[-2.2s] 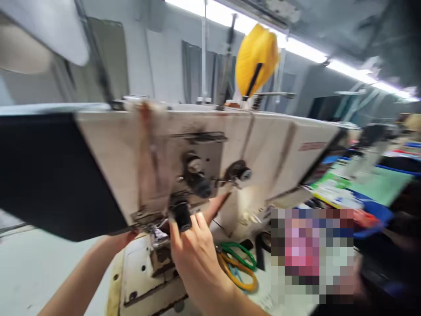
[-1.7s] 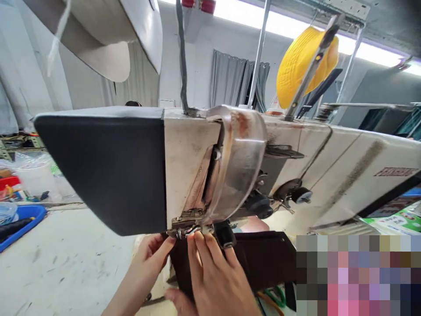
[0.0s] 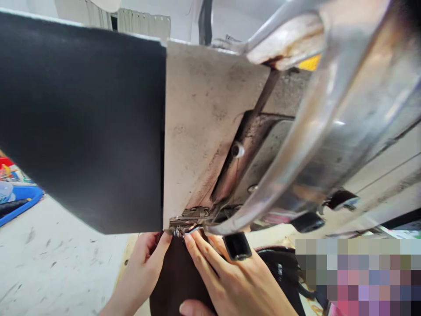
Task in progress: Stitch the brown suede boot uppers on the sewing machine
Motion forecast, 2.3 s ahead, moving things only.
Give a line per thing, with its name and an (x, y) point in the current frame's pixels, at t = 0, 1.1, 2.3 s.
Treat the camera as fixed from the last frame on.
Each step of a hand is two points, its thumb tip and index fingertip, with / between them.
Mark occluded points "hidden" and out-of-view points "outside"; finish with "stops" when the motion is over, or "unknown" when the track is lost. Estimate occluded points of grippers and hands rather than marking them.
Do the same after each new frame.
brown suede boot upper: (181, 279) (190, 280) outside
left hand: (170, 230)/(169, 235) (179, 228)/(170, 249) unknown
right hand: (180, 300)/(188, 238) (192, 274)/(187, 239) unknown

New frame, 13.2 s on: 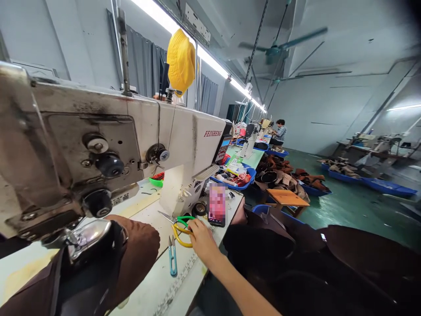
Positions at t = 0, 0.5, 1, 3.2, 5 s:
brown suede boot upper: hidden outside outside hidden (73, 259)
blue thread snips: (172, 256) (172, 247) outside hidden (157, 236)
metal hook cover: (90, 234) (90, 234) (90, 234) (122, 225) (123, 229)
right hand: (191, 237)/(184, 233) (184, 251)/(166, 239) outside/(22, 312) (128, 218)/(123, 220) (151, 232)/(146, 248)

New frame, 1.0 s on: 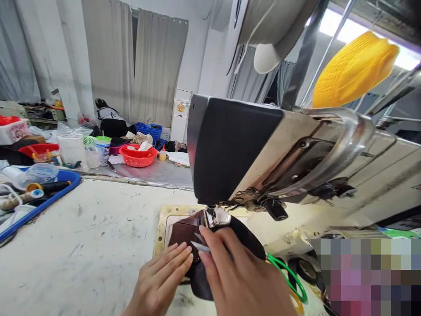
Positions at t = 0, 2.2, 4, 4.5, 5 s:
brown suede boot upper: (207, 246) hidden (267, 243) stops
blue thread snips: (204, 246) hidden (288, 269) hidden hidden
full thread bobbin: (346, 191) (346, 191) (346, 191) (346, 191) (356, 223)
metal hook cover: (221, 216) (232, 224) (226, 226) stops
right hand: (208, 249)/(206, 244) (250, 224)/(241, 222) (276, 258)/(269, 270) unknown

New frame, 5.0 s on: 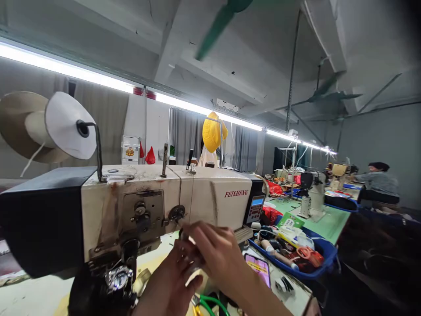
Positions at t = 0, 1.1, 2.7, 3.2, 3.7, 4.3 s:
full thread bobbin: (184, 235) hidden hidden hidden outside outside
empty silver bobbin: hidden hidden (185, 220) (182, 217) (181, 212) (188, 206)
right hand: (188, 235)/(181, 232) (195, 202)/(188, 196) (193, 217)/(190, 227) (171, 222)/(178, 231) (170, 216)/(183, 225) outside

